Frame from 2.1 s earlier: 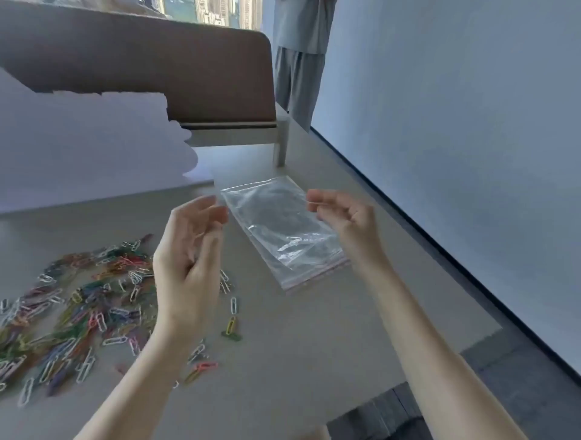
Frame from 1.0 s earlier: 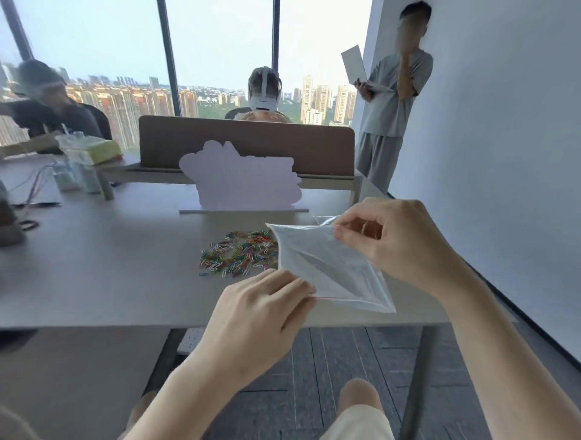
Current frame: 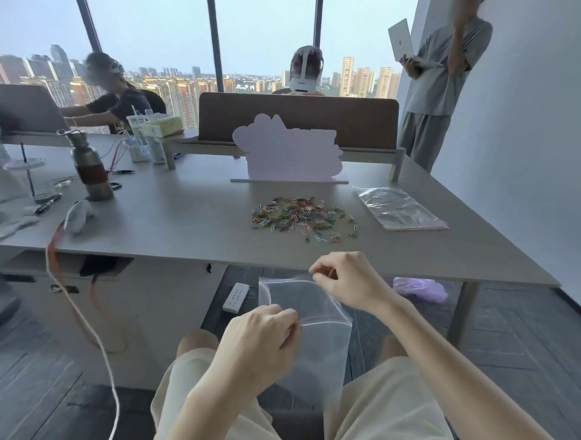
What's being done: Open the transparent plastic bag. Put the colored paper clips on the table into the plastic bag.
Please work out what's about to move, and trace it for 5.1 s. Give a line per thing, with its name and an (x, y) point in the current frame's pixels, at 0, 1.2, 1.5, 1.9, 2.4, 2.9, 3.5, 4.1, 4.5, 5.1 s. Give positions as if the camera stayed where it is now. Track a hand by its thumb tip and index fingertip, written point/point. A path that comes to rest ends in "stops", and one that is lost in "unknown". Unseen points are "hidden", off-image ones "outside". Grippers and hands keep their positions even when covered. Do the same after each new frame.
transparent zip plastic bag: (310, 340) (320, 297) (318, 296) (311, 295) (301, 294) (297, 296) (292, 293) (288, 294) (298, 291) (301, 292)
pile of colored paper clips: (300, 217) (300, 217) (300, 217) (300, 217) (300, 217) (300, 217) (300, 217) (300, 217) (300, 217) (282, 214)
left hand: (298, 324)/(280, 338) (314, 289)/(305, 298) (311, 281)/(301, 292) (303, 282)/(292, 292) (294, 279)/(284, 290) (292, 280)/(282, 289) (286, 281)/(276, 290) (284, 286)/(272, 292) (294, 288)/(281, 296) (295, 282)/(285, 291)
right hand: (316, 273)/(310, 274) (310, 231)/(311, 230) (318, 219)/(307, 219) (295, 231)/(284, 232) (289, 234)/(283, 238) (297, 231)/(280, 242) (277, 224)/(265, 238) (301, 219)/(280, 234) (335, 201)/(343, 202) (299, 213)/(298, 216)

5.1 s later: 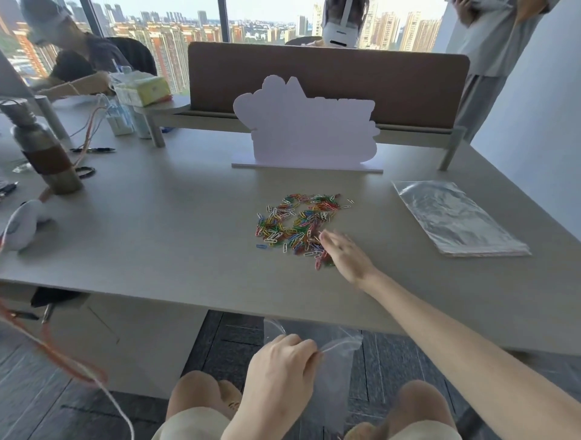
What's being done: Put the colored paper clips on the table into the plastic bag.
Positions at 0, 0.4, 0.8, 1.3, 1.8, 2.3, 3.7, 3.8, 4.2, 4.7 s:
transparent zip plastic bag: (327, 376) (321, 382) (313, 382) (303, 381) (293, 378) (286, 378) (283, 371) (285, 371) (300, 368) (310, 352)
pile of colored paper clips: (298, 227) (298, 249) (291, 249) (288, 250) (287, 247) (290, 227) stops
left hand: (318, 355)/(303, 369) (310, 350)/(300, 358) (303, 354)/(294, 364) (293, 353)/(284, 362) (283, 350)/(272, 360) (277, 353)/(265, 361) (281, 351)/(265, 364) (283, 353)/(264, 365) (297, 356)/(284, 365) (302, 351)/(296, 359)
right hand: (322, 233)/(320, 230) (319, 254)/(294, 262) (317, 262)/(289, 265) (296, 285)/(288, 304) (299, 274)/(283, 278) (292, 270)/(278, 265) (297, 302)/(270, 302) (308, 290)/(282, 282) (348, 226)/(344, 215) (324, 199)/(327, 191)

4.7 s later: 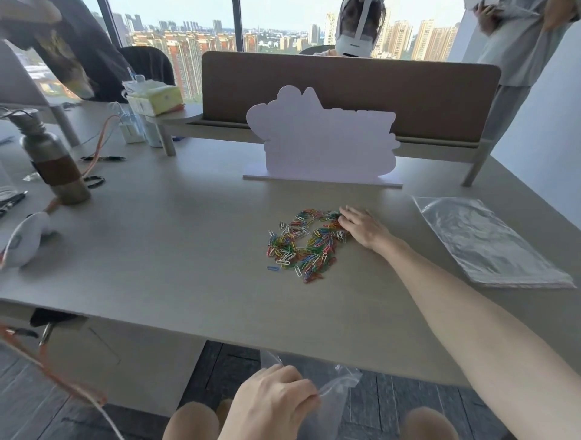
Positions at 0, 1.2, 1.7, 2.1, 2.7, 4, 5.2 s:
transparent zip plastic bag: (327, 399) outside (293, 432) (284, 429) (279, 428) (261, 415) (248, 418)
pile of colored paper clips: (307, 244) (284, 302) (285, 300) (277, 305) (276, 296) (267, 285) (263, 279)
left hand: (318, 398)/(310, 407) (309, 414)/(298, 412) (291, 402)/(280, 409) (286, 400)/(276, 403) (281, 395)/(271, 400) (261, 385)/(253, 392) (247, 387)/(242, 393)
right hand: (341, 216)/(343, 207) (325, 325)/(310, 319) (335, 299)/(324, 293) (300, 331)/(287, 337) (300, 316)/(287, 313) (311, 299)/(295, 302) (256, 308)/(240, 298)

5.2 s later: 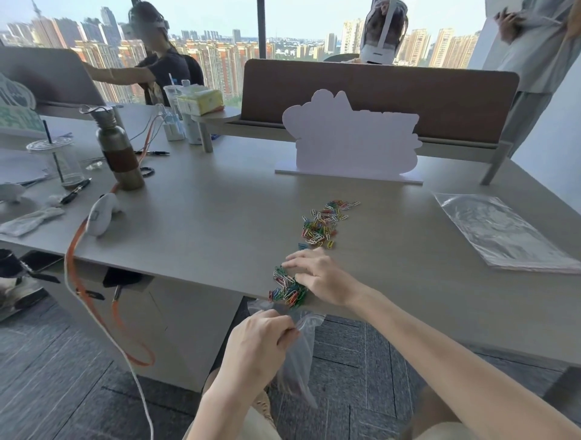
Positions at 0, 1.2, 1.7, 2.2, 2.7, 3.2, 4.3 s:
transparent zip plastic bag: (297, 356) (302, 357) (298, 355) (295, 357) (302, 359) (306, 358) (322, 341)
pile of colored paper clips: (309, 247) (312, 247) (314, 240) (323, 228) (323, 228) (323, 228) (312, 240)
left hand: (295, 332)/(292, 337) (303, 332)/(298, 335) (298, 330)/(290, 336) (298, 331)/(290, 336) (306, 333)/(298, 337) (312, 333)/(304, 338) (325, 327)/(316, 335)
right hand: (299, 274)/(283, 267) (310, 279)/(301, 291) (308, 270)/(287, 262) (322, 278)/(305, 281) (314, 292)/(290, 285) (347, 241)/(343, 234) (303, 230)/(296, 230)

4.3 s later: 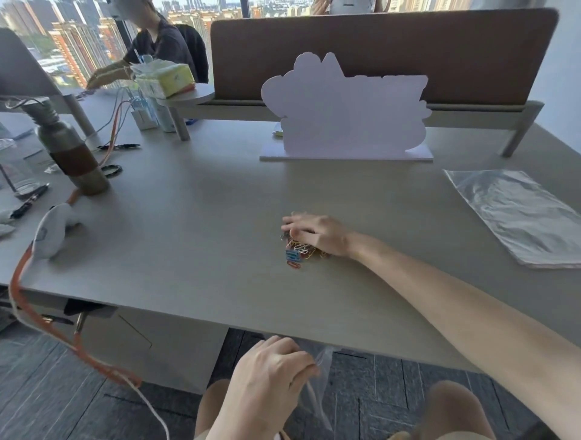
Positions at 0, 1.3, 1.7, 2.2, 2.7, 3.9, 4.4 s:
transparent zip plastic bag: (315, 385) (323, 419) (314, 415) (311, 416) (301, 417) (285, 416) (279, 413)
pile of colored paper clips: (300, 248) (300, 314) (296, 312) (296, 309) (280, 319) (266, 314) (265, 315)
left hand: (318, 367)/(308, 375) (324, 386)/(324, 385) (316, 382)/(314, 381) (313, 377)/(308, 379) (304, 375)/(299, 375) (289, 376)/(286, 377) (282, 373)/(279, 375)
right hand: (291, 233)/(284, 231) (353, 296)/(337, 295) (335, 311)/(317, 299) (336, 276)/(322, 259) (322, 325)/(300, 319) (323, 284)/(305, 285) (298, 290)/(275, 283)

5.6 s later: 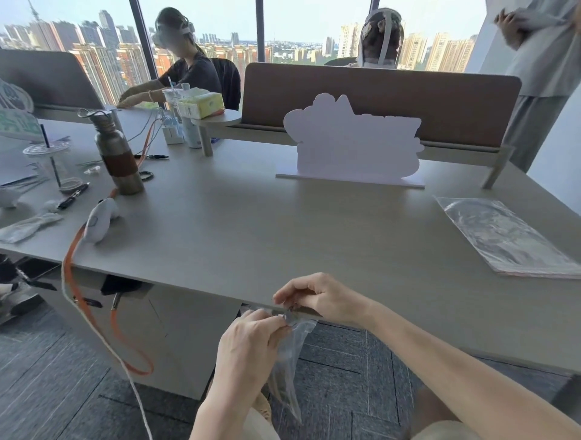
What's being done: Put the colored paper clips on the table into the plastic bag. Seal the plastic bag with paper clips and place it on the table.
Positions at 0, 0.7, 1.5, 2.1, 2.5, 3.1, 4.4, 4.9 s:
transparent zip plastic bag: (286, 365) (285, 375) (410, 397) (427, 239) (403, 201) (390, 214) (391, 224) (393, 227)
pile of colored paper clips: (283, 388) (337, 420) outside (410, 311) (394, 251) (383, 261) stops
left hand: (291, 333)/(287, 333) (290, 336)/(285, 338) (320, 326)/(323, 333) (403, 133)/(402, 112) (356, 131)/(357, 130) (349, 160)/(347, 161) (377, 171)/(371, 172) (389, 176)/(389, 176)
right hand: (300, 297)/(279, 301) (305, 326)/(288, 329) (444, 305)/(439, 313) (537, 152)/(536, 150) (485, 148)/(485, 134) (463, 172)/(462, 158) (428, 177)/(429, 179) (413, 181)/(417, 180)

